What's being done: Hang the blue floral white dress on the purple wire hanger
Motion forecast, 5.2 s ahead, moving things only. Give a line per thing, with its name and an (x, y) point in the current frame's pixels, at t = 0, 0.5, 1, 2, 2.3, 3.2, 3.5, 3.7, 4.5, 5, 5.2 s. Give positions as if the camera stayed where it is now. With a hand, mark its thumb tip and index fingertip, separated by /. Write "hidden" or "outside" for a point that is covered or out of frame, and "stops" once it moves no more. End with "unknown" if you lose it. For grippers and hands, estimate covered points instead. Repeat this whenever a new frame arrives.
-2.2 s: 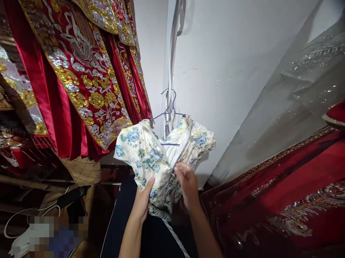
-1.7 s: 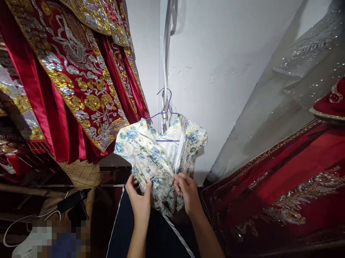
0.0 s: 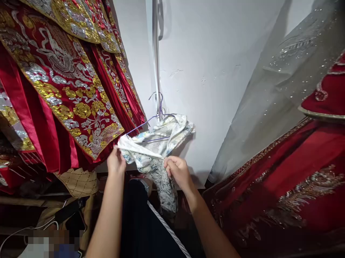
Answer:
blue floral white dress: (159, 154) (163, 194) (168, 196) (153, 177) (161, 173) (183, 171) (174, 192) (164, 216) (159, 167) (165, 161) (166, 166)
purple wire hanger: (158, 122) (158, 122) (158, 122) (158, 122) (158, 122) (163, 117) (152, 130) (136, 149) (137, 113) (156, 121) (156, 125)
left hand: (118, 145)/(120, 147) (146, 172)/(149, 172) (166, 173)/(168, 159) (130, 174)/(125, 180) (135, 141)/(138, 143) (133, 135)/(135, 137) (131, 132)/(136, 127) (147, 147)/(151, 136) (118, 141)/(84, 128) (159, 158)/(156, 158) (157, 157)/(154, 162)
right hand: (168, 162)/(167, 169) (170, 174)/(165, 185) unknown

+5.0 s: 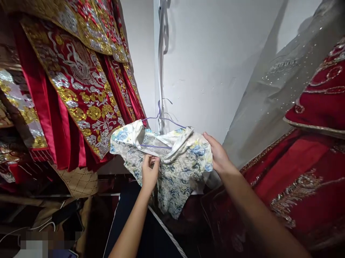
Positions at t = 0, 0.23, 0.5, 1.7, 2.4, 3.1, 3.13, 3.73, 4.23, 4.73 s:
blue floral white dress: (166, 163) (166, 168) (166, 166) (168, 169) (167, 167) (165, 163) (165, 164) (160, 184) (163, 218) (152, 180)
left hand: (160, 160)/(157, 160) (158, 159)/(155, 163) (150, 169)/(149, 174) (168, 194)/(168, 199) (165, 140)/(166, 141) (136, 178)/(138, 178) (137, 177)/(138, 178) (139, 181)/(142, 184) (158, 192)/(164, 194) (128, 186)/(123, 192)

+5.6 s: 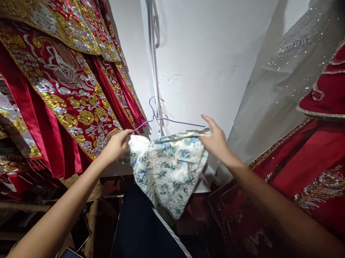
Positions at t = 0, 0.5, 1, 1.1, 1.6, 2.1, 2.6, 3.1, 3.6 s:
blue floral white dress: (168, 168) (172, 172) (166, 162) (167, 160) (132, 223) (160, 163) (155, 169) (152, 166) (167, 164)
purple wire hanger: (162, 126) (153, 121) (146, 117) (141, 116) (117, 165) (167, 119) (160, 126) stops
left hand: (130, 139)/(135, 134) (132, 132)/(134, 131) (128, 133)/(123, 131) (127, 131)/(123, 130) (131, 134)/(142, 136) (134, 158)/(141, 156) (139, 187)/(136, 184) (143, 194)/(128, 188) (168, 197)/(170, 199)

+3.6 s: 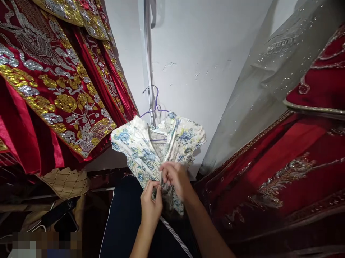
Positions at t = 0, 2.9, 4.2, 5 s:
blue floral white dress: (160, 156) (154, 159) (172, 163) (149, 212)
purple wire hanger: (155, 117) (155, 117) (155, 112) (139, 138)
left hand: (160, 188)/(162, 189) (123, 144)/(123, 148) (128, 130)/(129, 128) (151, 154)/(151, 146)
right hand: (162, 162)/(159, 169) (182, 134)/(181, 134) (206, 125)/(196, 125) (171, 244)/(149, 194)

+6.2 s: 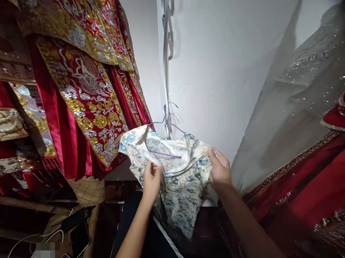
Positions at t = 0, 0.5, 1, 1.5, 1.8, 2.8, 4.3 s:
blue floral white dress: (171, 176) (160, 166) (168, 168) (169, 168) (167, 165) (168, 171) (176, 197)
left hand: (162, 166)/(159, 168) (166, 191)/(168, 194) (172, 200)/(172, 193) (179, 207)/(180, 213) (170, 183)/(171, 173) (162, 145)/(165, 146) unknown
right hand: (209, 147)/(207, 148) (170, 190)/(167, 199) (169, 194)/(170, 206) (171, 145)/(171, 153) (168, 144)/(166, 151) (171, 155)/(170, 162) (176, 157)/(174, 143)

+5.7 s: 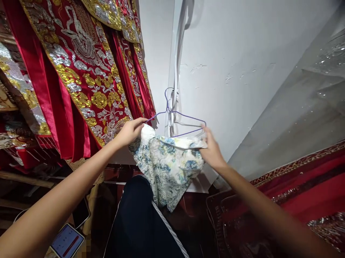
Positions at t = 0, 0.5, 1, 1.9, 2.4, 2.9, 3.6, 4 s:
blue floral white dress: (167, 163) (181, 162) (175, 160) (153, 214) (158, 168) (170, 160) (165, 161) (175, 158)
purple wire hanger: (171, 120) (171, 112) (168, 112) (144, 161) (172, 128) (174, 118) (176, 121) (176, 121)
left hand: (145, 125)/(149, 121) (140, 117)/(137, 115) (139, 122)/(143, 121) (170, 133)/(178, 145) (142, 144)/(151, 152) (147, 160)/(146, 154) (142, 179)/(142, 174) (162, 190)/(158, 183)
right hand: (196, 144)/(201, 125) (218, 129)/(212, 134) (214, 131)/(201, 132) (164, 166)/(166, 136) (197, 143)/(202, 128) (189, 144)/(198, 120) (169, 179)/(169, 189) (170, 190)/(171, 200)

